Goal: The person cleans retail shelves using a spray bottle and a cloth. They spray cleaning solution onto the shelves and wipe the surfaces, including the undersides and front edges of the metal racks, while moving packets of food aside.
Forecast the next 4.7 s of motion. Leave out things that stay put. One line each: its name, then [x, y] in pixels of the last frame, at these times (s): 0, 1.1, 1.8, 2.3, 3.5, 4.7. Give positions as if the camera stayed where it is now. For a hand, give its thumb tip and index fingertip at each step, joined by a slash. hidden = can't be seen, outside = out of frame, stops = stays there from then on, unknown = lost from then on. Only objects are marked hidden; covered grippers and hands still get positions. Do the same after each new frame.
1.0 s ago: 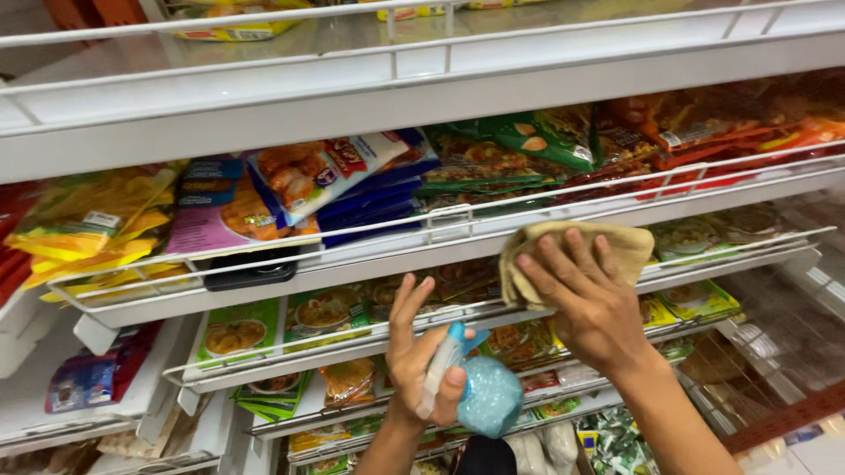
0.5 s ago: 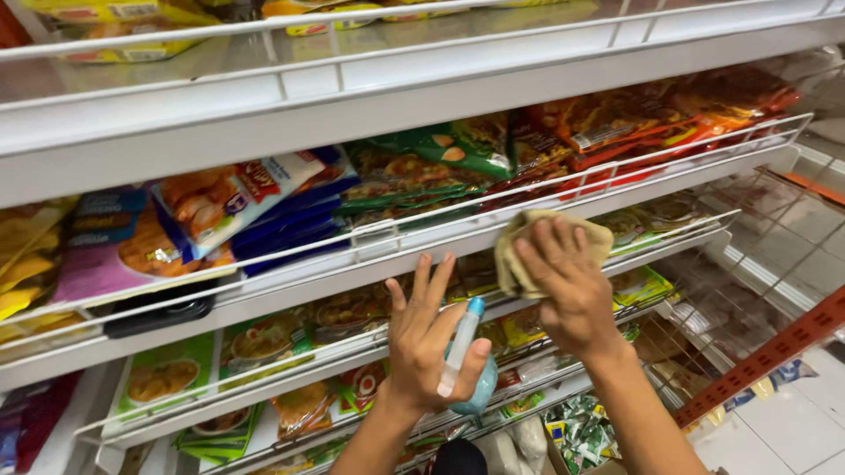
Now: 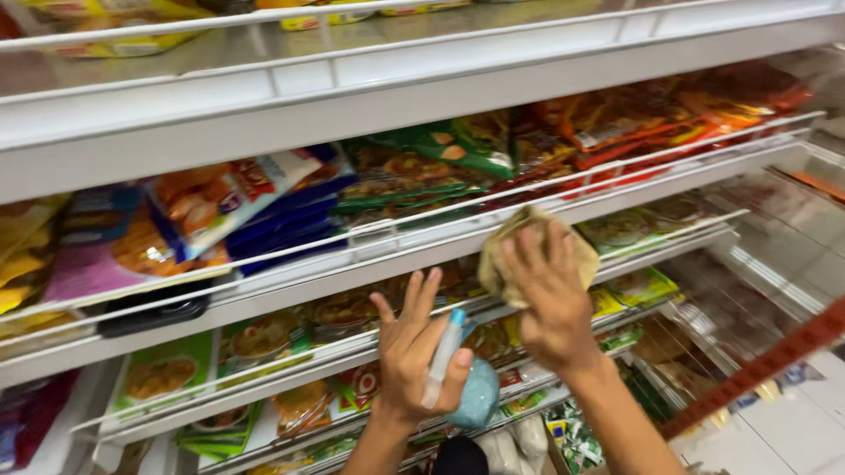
blue translucent spray bottle: [467, 384] [399, 381] [456, 367] [528, 339] [646, 290] outside
beige cleaning cloth: [536, 256] [459, 271] [552, 233] [635, 210] [794, 148] outside
left hand: [466, 345]/[457, 315] [391, 357]/[385, 324] [454, 334]/[443, 301] [564, 295]/[553, 271] [684, 256]/[673, 229] [500, 464]/outside
right hand: [530, 292]/[505, 242] [471, 300]/[451, 264] [552, 275]/[541, 223] [626, 241]/[629, 192] [787, 178]/[804, 126] outside/[554, 474]

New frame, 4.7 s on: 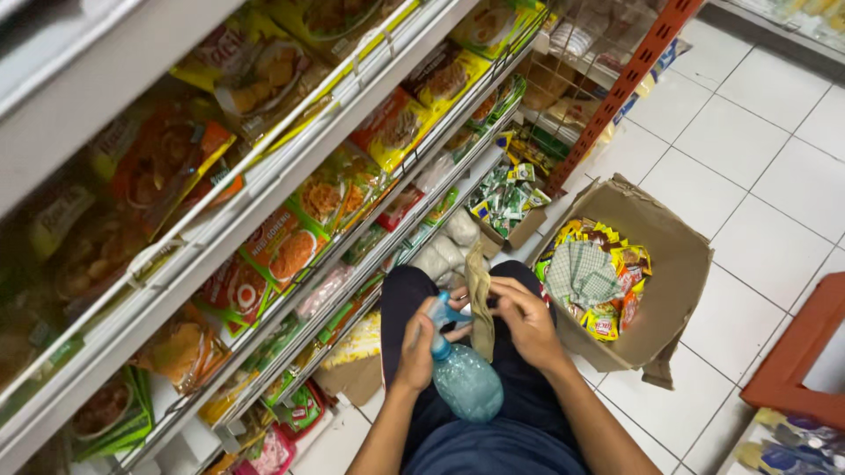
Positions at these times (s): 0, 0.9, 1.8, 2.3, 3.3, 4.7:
blue translucent spray bottle: [462, 372] [475, 361] [449, 330] [415, 308] [406, 272] hidden
beige cleaning cloth: [479, 301] [494, 285] [480, 308] [448, 149] [429, 131] [600, 49]
left hand: [422, 317]/[457, 305] [467, 308]/[490, 292] [436, 299]/[468, 279] [360, 297]/[400, 266] [427, 258]/[411, 230] unknown
right hand: [495, 304]/[482, 289] [495, 296]/[496, 287] [486, 299]/[473, 271] [479, 153]/[488, 136] [444, 203]/[448, 186] outside

